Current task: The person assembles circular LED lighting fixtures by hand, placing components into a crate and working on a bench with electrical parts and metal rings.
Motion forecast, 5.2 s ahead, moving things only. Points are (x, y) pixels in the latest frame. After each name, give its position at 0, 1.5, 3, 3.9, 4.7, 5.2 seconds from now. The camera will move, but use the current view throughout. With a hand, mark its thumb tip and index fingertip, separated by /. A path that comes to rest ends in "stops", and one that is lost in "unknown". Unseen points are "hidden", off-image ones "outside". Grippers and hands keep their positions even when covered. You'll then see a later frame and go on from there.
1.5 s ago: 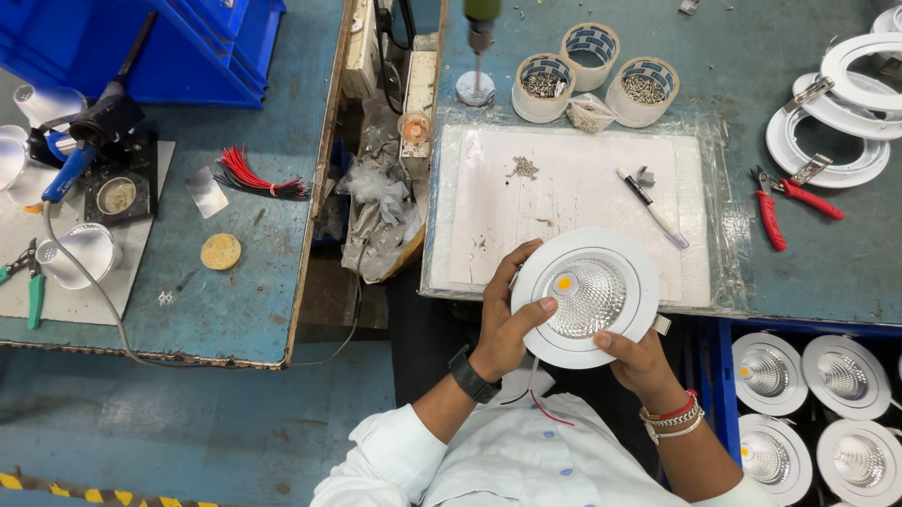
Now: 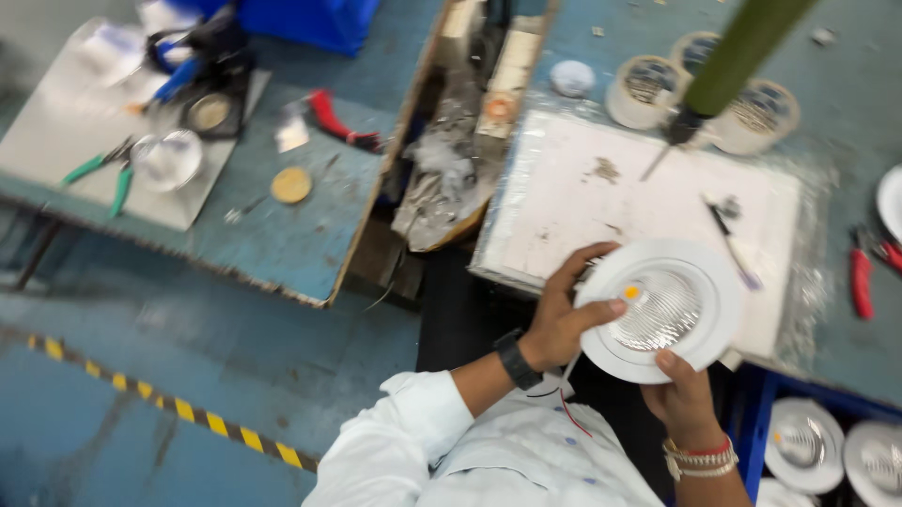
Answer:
round white LED downlight: (658, 310) (766, 345) (726, 400) (806, 401) outside outside
left hand: (620, 308)/(617, 248) (730, 311)/(748, 298) (821, 377)/(816, 342) (794, 382)/(776, 363) (664, 267)/(672, 238) unknown
right hand: (662, 354)/(654, 306) (732, 429)/(746, 372) (711, 414)/(680, 393) (805, 498)/(761, 410) outside outside

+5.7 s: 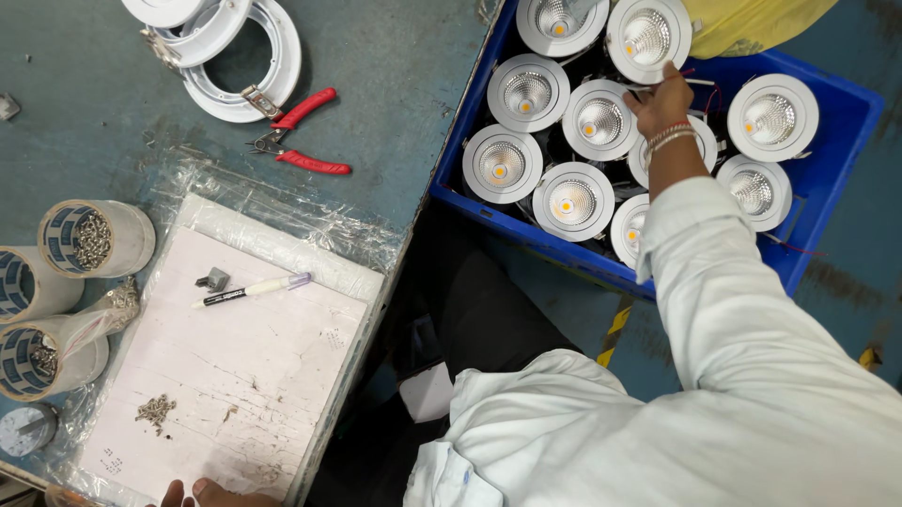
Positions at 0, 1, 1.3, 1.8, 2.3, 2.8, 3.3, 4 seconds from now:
left hand: (212, 461)/(175, 481) outside outside outside outside outside outside outside
right hand: (671, 51)/(651, 54) (194, 419)/(188, 410) (157, 421)/(153, 413) (142, 408)/(137, 401) (145, 405)/(139, 400) (154, 393)/(154, 388) (155, 387)/(156, 381) (149, 393)/(150, 386)

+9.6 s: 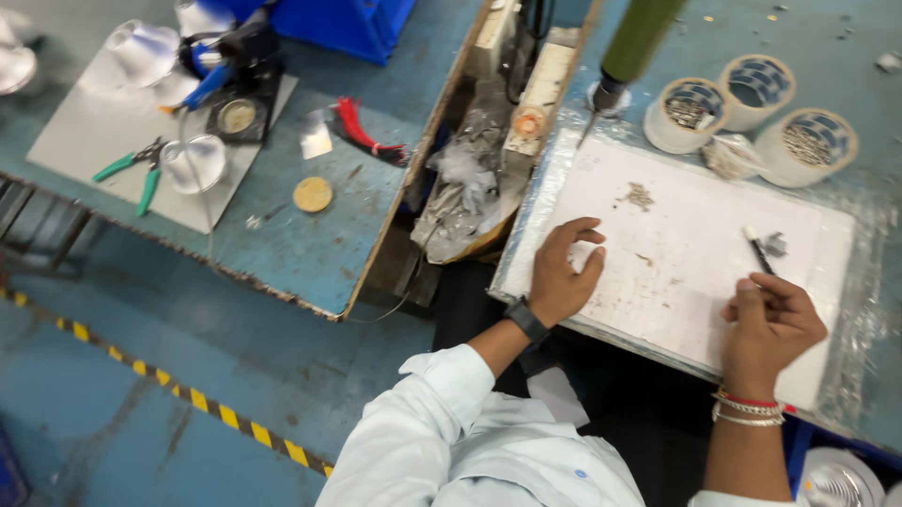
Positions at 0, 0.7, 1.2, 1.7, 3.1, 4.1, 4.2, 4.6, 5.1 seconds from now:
left hand: (598, 250)/(593, 221) (599, 253)/(598, 225) (596, 251)/(595, 224) (593, 253)/(591, 225) (561, 216)/(527, 171) (588, 203)/(576, 206) (595, 226)/(574, 187) (552, 183)/(480, 127) (386, 72)/(380, 123)

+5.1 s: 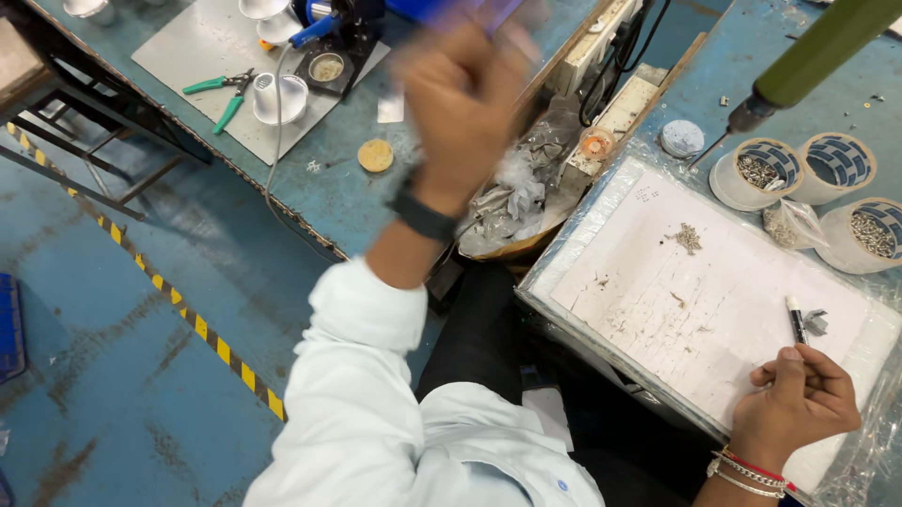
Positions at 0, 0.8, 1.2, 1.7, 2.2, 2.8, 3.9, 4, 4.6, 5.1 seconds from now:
left hand: (517, 48)/(494, 94) (629, 257)/(631, 255) (633, 258)/(633, 257) (633, 258)/(633, 257) (632, 259)/(633, 259) (632, 259)/(633, 258) (629, 259)/(631, 257) (631, 259)/(632, 255) (418, 45)/(383, 41) (611, 261)/(585, 266)
right hand: (787, 353)/(786, 358) (792, 348)/(796, 348) (795, 349)/(800, 345) (796, 349)/(800, 345) (797, 350)/(801, 346) (798, 350)/(802, 348) (795, 347)/(803, 344) (807, 340)/(811, 340) (776, 342)/(777, 342) (776, 345)/(783, 341)

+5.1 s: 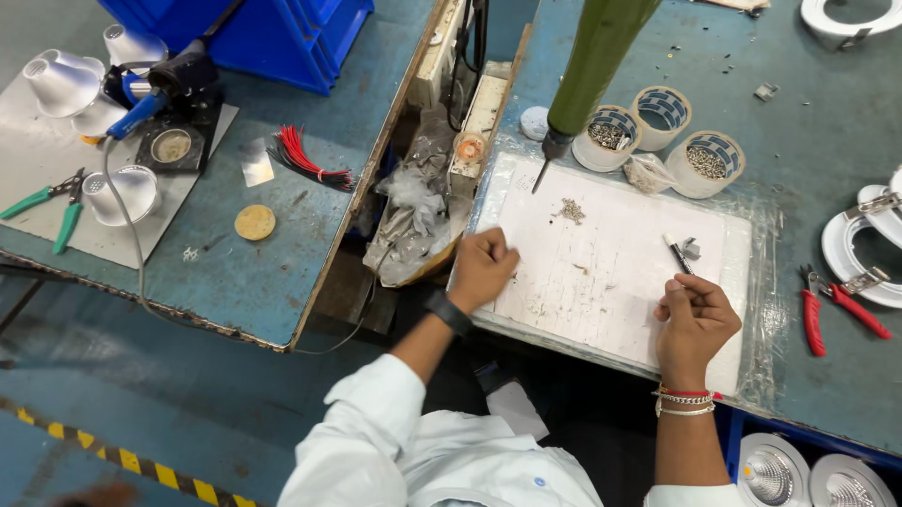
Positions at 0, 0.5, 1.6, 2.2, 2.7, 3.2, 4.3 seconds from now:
left hand: (518, 249)/(496, 261) (526, 260)/(508, 269) (532, 261)/(514, 269) (527, 260)/(509, 268) stops
right hand: (672, 283)/(676, 278) (682, 283)/(685, 280) (685, 285)/(688, 282) (679, 283)/(680, 285) (678, 284)/(680, 286) (677, 285)/(679, 287) (674, 290)/(660, 301)

